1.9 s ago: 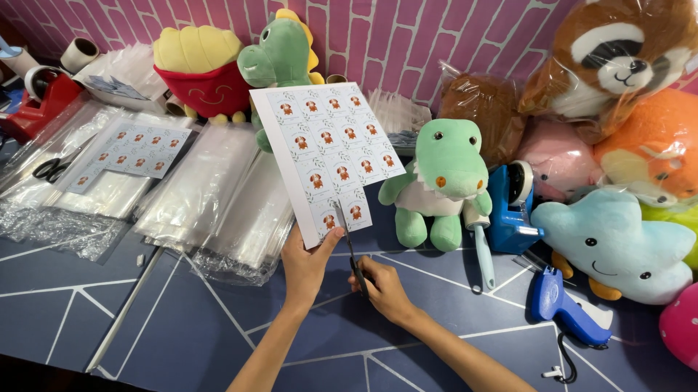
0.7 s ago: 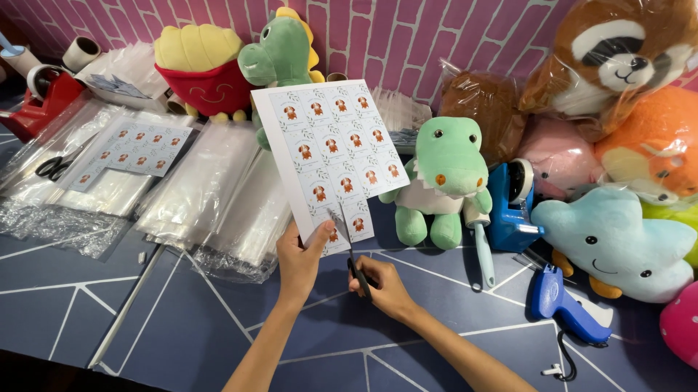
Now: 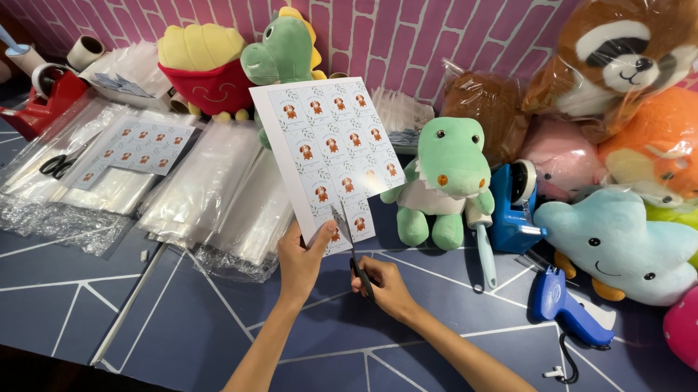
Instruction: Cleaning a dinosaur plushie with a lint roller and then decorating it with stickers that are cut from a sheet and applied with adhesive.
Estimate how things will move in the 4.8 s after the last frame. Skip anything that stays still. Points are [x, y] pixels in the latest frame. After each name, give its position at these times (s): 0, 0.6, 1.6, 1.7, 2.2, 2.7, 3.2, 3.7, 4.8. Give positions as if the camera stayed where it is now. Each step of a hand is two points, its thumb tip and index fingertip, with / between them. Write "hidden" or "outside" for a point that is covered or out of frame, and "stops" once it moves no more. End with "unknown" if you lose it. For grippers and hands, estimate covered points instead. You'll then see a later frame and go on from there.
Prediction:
large printed sticker sheet: [328, 154] [328, 153] [327, 148] [327, 148] [327, 147] [325, 146] [326, 145] [271, 128] [332, 188]
black-handled scissors: [354, 258] [355, 258] [355, 255] [355, 255] [355, 255] [354, 254] [355, 255] [344, 266] [413, 209]
left hand: [334, 224]/[329, 210] [334, 223]/[330, 213] [335, 223]/[331, 217] [334, 223]/[332, 218] [334, 222]/[331, 218] [337, 219]/[328, 236] [334, 223]/[331, 218] [294, 213]/[278, 245] [296, 245]/[285, 231]
right hand: [347, 280]/[359, 284] [348, 280]/[361, 283] [349, 279]/[361, 283] [348, 277]/[361, 282] [349, 277]/[362, 281] [348, 275]/[357, 283] [349, 275]/[361, 281] [339, 289]/[349, 288] [376, 226]/[390, 220]

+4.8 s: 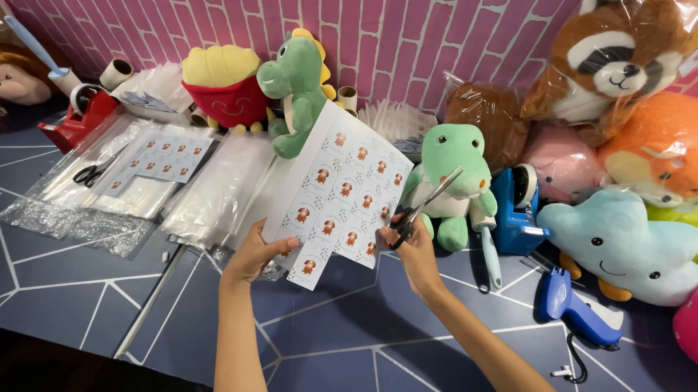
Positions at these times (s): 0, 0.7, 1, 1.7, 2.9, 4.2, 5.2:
large printed sticker sheet: [340, 191] [380, 161] [391, 171] [363, 182] [379, 208] [347, 181] [348, 182]
black-handled scissors: [417, 210] [421, 209] [429, 214] [399, 278] [345, 269] [333, 248] [333, 247]
left hand: [307, 243]/[297, 230] [315, 207]/[294, 194] [337, 214]/[324, 211] [309, 210]/[308, 207] [320, 217]/[322, 221] [300, 207]/[297, 208] [304, 208]/[300, 212]
right hand: [382, 226]/[395, 221] [387, 220]/[395, 214] [390, 226]/[399, 221] [392, 291]/[396, 289] [340, 284]/[338, 294] [333, 263]/[322, 268] [335, 263]/[324, 265]

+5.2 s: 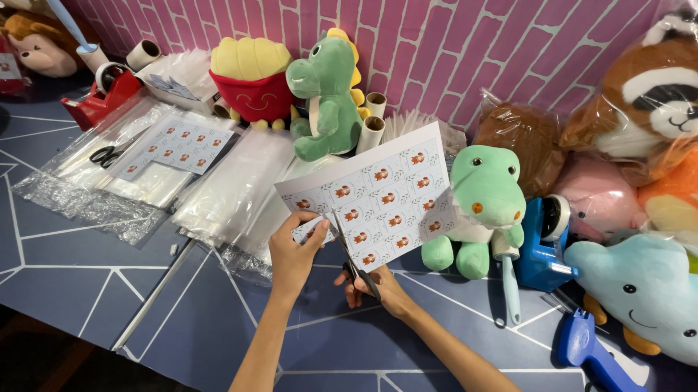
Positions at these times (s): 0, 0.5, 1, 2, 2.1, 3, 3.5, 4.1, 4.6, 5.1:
right hand: [353, 280]/[339, 279] [354, 280]/[342, 281] [354, 281]/[344, 282] [352, 282]/[345, 283] [352, 282]/[346, 284] stops

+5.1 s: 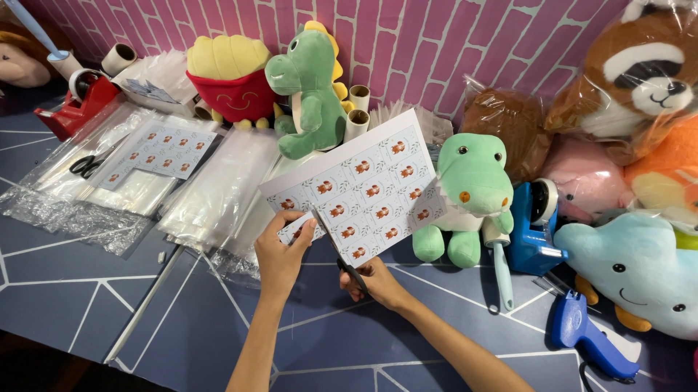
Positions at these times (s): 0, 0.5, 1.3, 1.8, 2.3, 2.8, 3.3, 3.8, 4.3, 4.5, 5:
large printed sticker sheet: [361, 186] [362, 186] [360, 186] [359, 184] [358, 184] [360, 186] [358, 185] [361, 188] [361, 187] [361, 187] [347, 180]
left hand: [313, 218]/[307, 220] [312, 218]/[307, 220] [310, 219]/[303, 220] [310, 218]/[303, 218] [309, 219]/[304, 217] [312, 220]/[305, 217] [310, 220]/[304, 217] [313, 220]/[308, 218] [314, 220]/[309, 218] [314, 220]/[309, 219] [300, 216]/[294, 214]

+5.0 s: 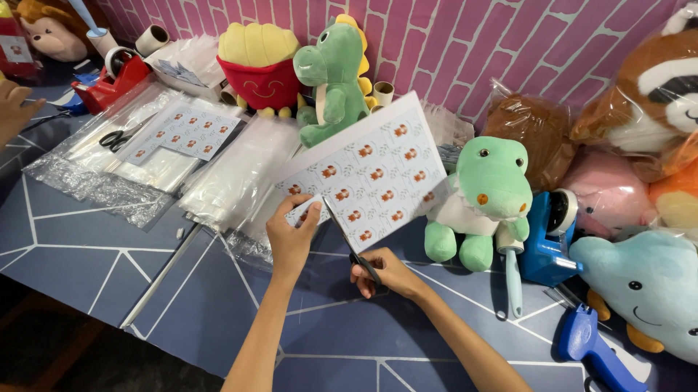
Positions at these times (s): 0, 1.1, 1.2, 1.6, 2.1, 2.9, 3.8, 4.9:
large printed sticker sheet: [369, 172] [373, 193] [377, 193] [376, 204] [375, 207] [375, 206] stops
black-handled scissors: [354, 252] [366, 246] [365, 244] [367, 248] stops
left hand: [319, 203]/[314, 201] [345, 216]/[340, 219] [348, 218]/[343, 220] [354, 225]/[349, 226] stops
right hand: [348, 269]/[354, 282] [371, 264]/[357, 271] [367, 265]/[351, 266] [364, 271]/[348, 260] [361, 271]/[350, 261] [364, 269]/[351, 259] [366, 269]/[354, 263] [366, 268]/[356, 266]

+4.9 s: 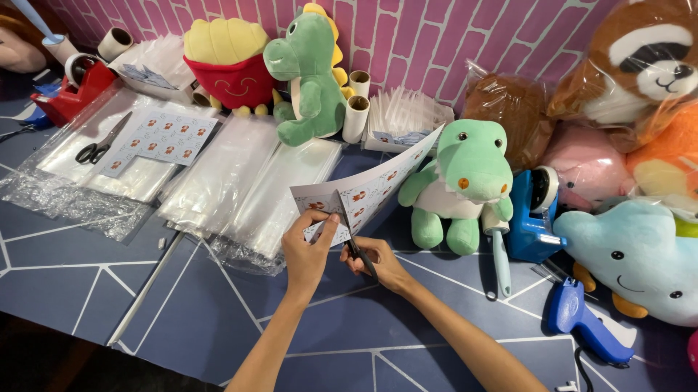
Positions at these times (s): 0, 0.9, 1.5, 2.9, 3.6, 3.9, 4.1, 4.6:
large printed sticker sheet: [359, 195] [359, 189] [359, 191] [360, 187] [353, 190] [322, 185] [305, 167] [328, 173]
black-handled scissors: [353, 242] [353, 241] [352, 242] [353, 239] [348, 246] [347, 251] [366, 247] [391, 274]
left hand: [336, 215]/[334, 224] [337, 214]/[335, 223] [336, 213]/[334, 222] [337, 213]/[336, 214] [310, 213]/[285, 184] [298, 222]/[289, 227] [292, 217]/[277, 221] [344, 227]/[320, 193]
right hand: [350, 263]/[342, 260] [348, 261]/[343, 260] [347, 260]/[343, 259] [347, 258]/[345, 261] [340, 263]/[341, 263] [344, 268]/[344, 268] [369, 267]/[357, 263] [397, 312]/[377, 292]

